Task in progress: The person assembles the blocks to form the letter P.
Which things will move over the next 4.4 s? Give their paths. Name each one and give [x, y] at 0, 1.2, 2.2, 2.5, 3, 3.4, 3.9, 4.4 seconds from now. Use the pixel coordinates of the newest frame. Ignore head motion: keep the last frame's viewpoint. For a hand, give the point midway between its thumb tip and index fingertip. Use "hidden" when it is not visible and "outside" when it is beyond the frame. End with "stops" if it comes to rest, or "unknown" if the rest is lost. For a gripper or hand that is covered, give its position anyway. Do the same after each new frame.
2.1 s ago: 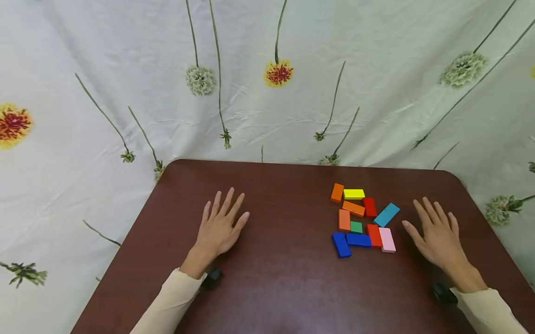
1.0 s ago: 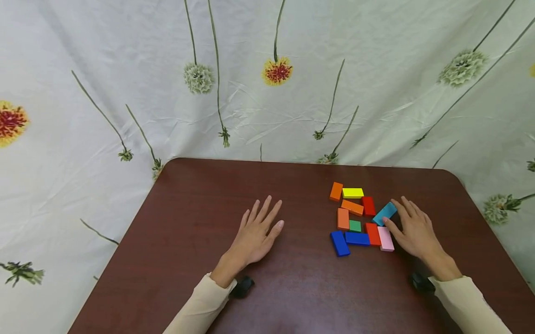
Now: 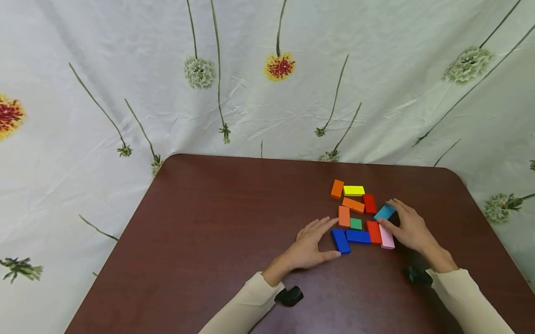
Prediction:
dark blue block: [341, 241] [341, 242] [295, 249] [269, 263] [256, 268] stops
left hand: [328, 236] [331, 242] [285, 252] [258, 263] [243, 269] stops
right hand: [370, 211] [375, 209] [375, 212] [375, 212] [375, 212] [375, 212] [378, 211] [381, 209]

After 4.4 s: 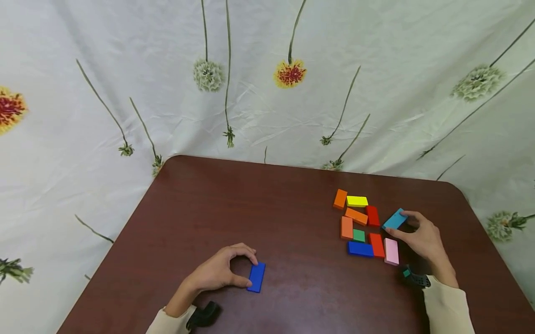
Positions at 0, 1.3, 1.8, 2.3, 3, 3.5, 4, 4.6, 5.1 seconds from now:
light blue block: [395, 220] [342, 209] [300, 218] [273, 233] [263, 245] stops
left hand: [245, 274] [245, 275] [243, 275] [244, 275] [240, 275] [240, 275] [244, 269] [251, 264] [250, 266]
right hand: [385, 220] [332, 211] [288, 220] [261, 235] [250, 246] [250, 242] [250, 240] [270, 227] [305, 205]

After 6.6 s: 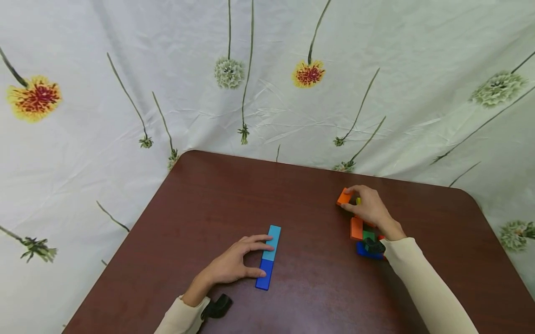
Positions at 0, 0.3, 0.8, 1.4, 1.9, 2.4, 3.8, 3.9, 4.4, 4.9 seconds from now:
orange block: [344, 197] [333, 198] [315, 201] [283, 212] [278, 215] stops
right hand: [333, 199] [321, 199] [303, 203] [272, 213] [267, 218] [266, 215] [296, 200] [305, 198] [342, 197] [348, 200]

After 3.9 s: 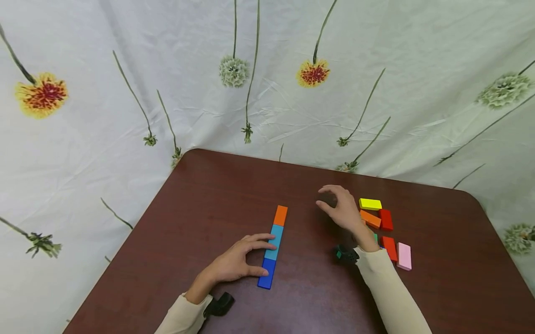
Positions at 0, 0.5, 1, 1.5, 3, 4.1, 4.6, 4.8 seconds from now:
yellow block: [370, 204] [370, 204] [367, 202] [363, 200] [295, 192] [283, 195] stops
right hand: [308, 197] [345, 197] [351, 201] [350, 199] [285, 195] [273, 195] stops

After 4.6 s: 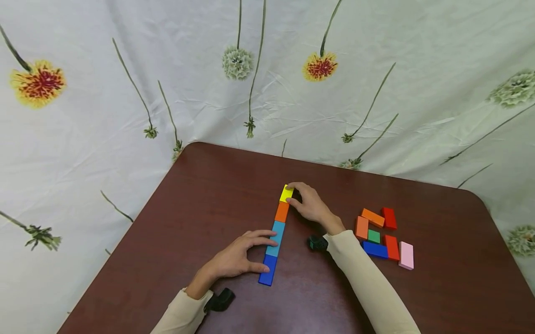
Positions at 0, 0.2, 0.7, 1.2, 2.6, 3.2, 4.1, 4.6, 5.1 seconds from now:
red block: hidden hidden hidden hidden [390, 215] [390, 215] [390, 219] [392, 212] [366, 200]
right hand: [276, 194] [276, 194] [273, 196] [273, 196] [359, 201] [374, 215] [375, 220] [377, 212] [352, 199]

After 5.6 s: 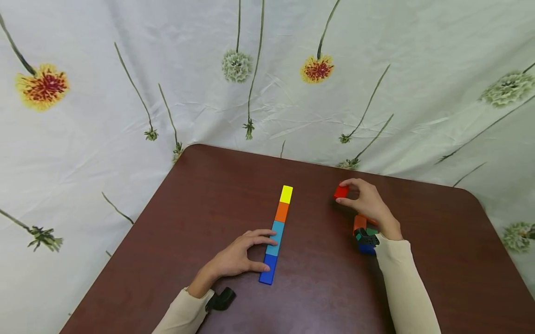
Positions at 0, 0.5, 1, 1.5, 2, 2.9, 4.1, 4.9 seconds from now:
red block: [341, 192] [312, 183] [300, 181] [291, 177] stops
right hand: [328, 193] [299, 184] [288, 180] [279, 177] [278, 179] [294, 184] [354, 214] [356, 208]

